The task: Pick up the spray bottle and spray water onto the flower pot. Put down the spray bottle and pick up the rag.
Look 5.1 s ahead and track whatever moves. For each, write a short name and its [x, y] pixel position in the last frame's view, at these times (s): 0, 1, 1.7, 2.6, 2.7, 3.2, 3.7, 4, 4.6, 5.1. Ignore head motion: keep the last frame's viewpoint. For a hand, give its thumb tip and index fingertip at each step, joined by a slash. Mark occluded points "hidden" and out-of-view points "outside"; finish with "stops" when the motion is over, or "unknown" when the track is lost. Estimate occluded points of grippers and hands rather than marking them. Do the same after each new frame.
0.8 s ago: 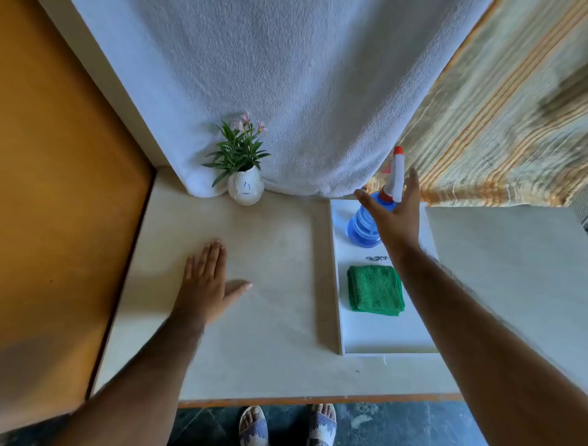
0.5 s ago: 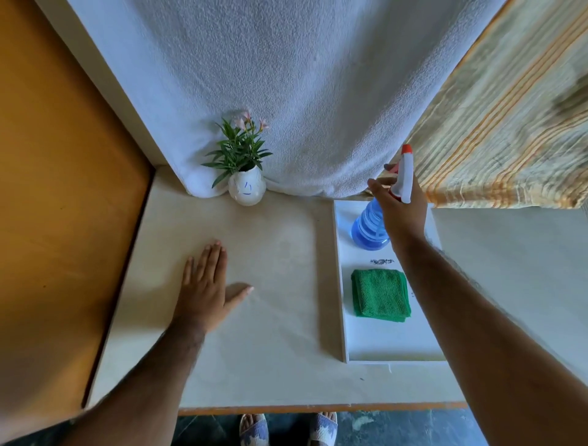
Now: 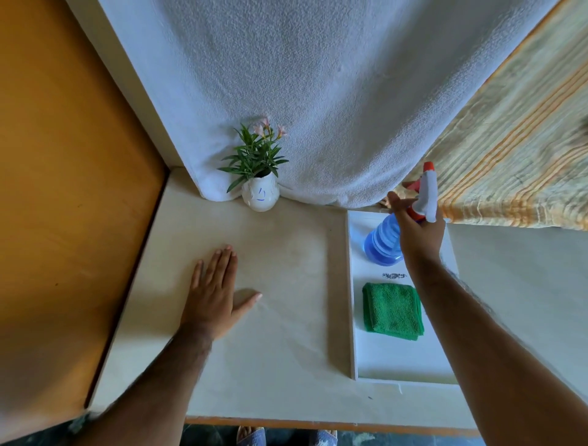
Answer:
blue spray bottle with white and red nozzle: [395, 230] [303, 263] [300, 265] [313, 257] [325, 248] [398, 214] [394, 227] [395, 226] [401, 224] [401, 224]
folded green rag: [392, 310] [392, 310] [392, 310] [392, 310] [392, 310] [392, 310] [392, 310] [392, 310] [392, 311] [386, 299]
left hand: [257, 295]/[232, 257] [238, 291]/[213, 254] stops
right hand: [394, 196]/[403, 197] [266, 222]/[275, 222] [259, 217]/[277, 233] [297, 216]/[296, 218] [314, 206]/[310, 203] [409, 175]/[416, 165] [404, 192]/[409, 184] [387, 206]/[406, 194] [373, 333]/[383, 290] [394, 316]/[393, 292]

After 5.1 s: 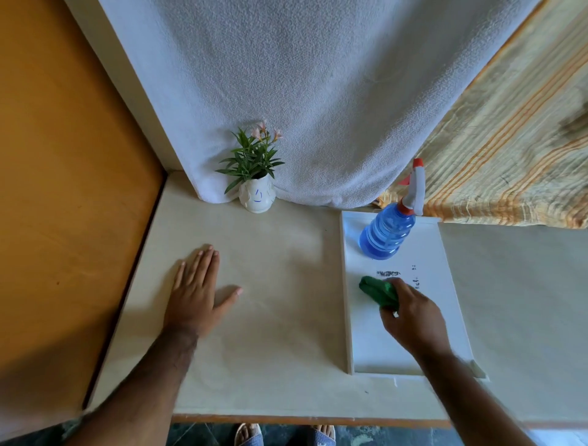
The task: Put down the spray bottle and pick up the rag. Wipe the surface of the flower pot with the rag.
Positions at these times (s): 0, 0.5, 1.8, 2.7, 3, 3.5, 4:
folded green rag: [380, 292] [304, 230] [242, 193] [242, 196] [248, 206] [244, 201] [240, 193]
right hand: [388, 312]/[387, 288] [308, 234]/[313, 228] [262, 207]/[250, 198] [263, 210]/[249, 201] [274, 222]/[257, 210] [276, 217]/[255, 202] [267, 206]/[250, 195]

